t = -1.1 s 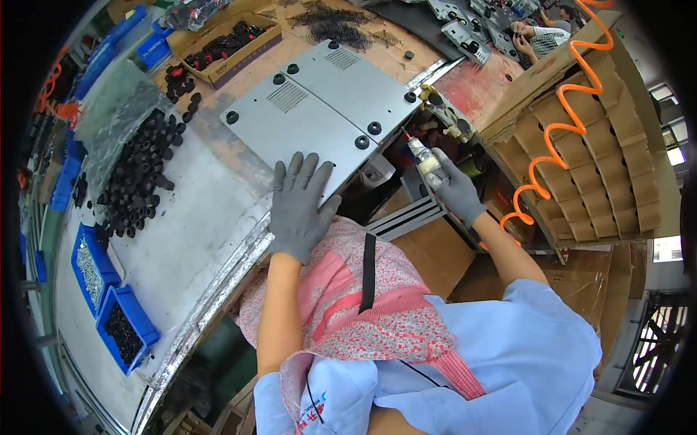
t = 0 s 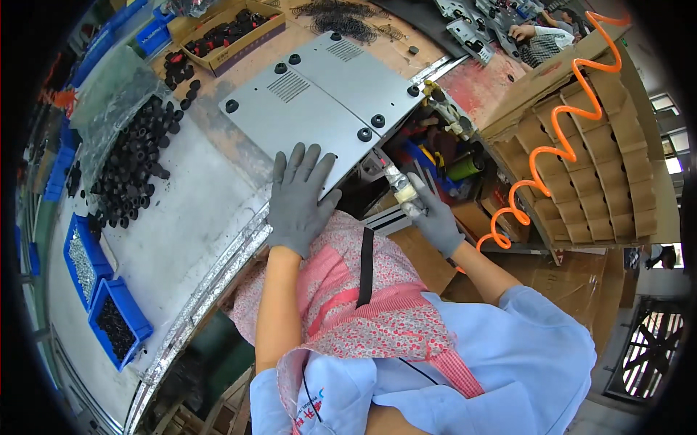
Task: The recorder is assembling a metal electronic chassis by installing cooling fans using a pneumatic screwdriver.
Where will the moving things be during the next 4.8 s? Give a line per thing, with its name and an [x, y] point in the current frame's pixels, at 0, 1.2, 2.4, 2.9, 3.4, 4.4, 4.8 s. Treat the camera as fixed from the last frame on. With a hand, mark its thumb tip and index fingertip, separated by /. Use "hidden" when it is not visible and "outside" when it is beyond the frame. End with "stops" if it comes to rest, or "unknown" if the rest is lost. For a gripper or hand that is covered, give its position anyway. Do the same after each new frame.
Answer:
pneumatic screwdriver: [403, 189] [472, 99] [490, 77] stops
gray L-shaped metal chassis panel: [294, 120] [296, 125] [201, 135] [201, 113] [209, 122] [220, 124] [199, 143]
gray L-shaped metal chassis panel: [357, 79] [357, 79] [351, 65] [286, 86] [283, 96] stops
left hand: [335, 192]/[330, 157] [327, 198]/[329, 193] [272, 216]/[272, 205] [257, 144]/[240, 148] [251, 137]/[228, 146] [251, 133]/[227, 137] [244, 135]/[224, 112]
right hand: [405, 209]/[411, 177] [465, 99]/[459, 89] [358, 118]/[360, 112] [310, 153]/[306, 149] [538, 74]/[542, 62] [638, 157]/[647, 155] [624, 98]/[637, 83]

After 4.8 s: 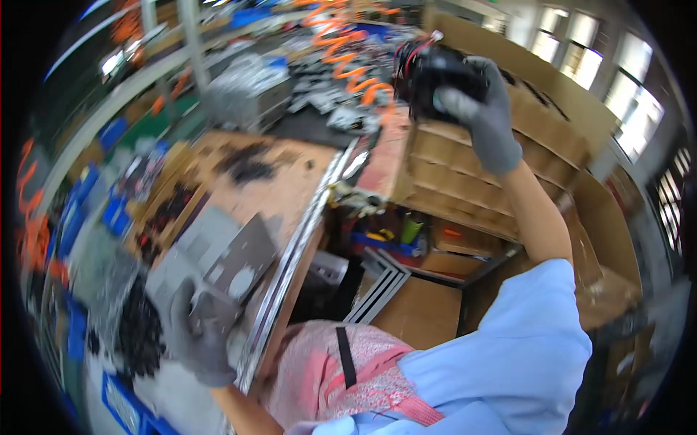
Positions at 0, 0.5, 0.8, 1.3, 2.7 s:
black cooling fan with red wire: [449, 84] [254, 303] [272, 293] [228, 239] [243, 281]
black cooling fan with red wire: [425, 78] [248, 317] [265, 311] [253, 345] [191, 333]
left hand: [205, 298]/[191, 285] [218, 308]/[243, 278] [241, 306]/[255, 285] [222, 340]/[240, 317] [190, 351]/[189, 343]
right hand: [440, 100]/[452, 67] [280, 328]/[239, 302] [308, 292]/[273, 286] [245, 231]/[229, 225] [202, 315]/[193, 313]

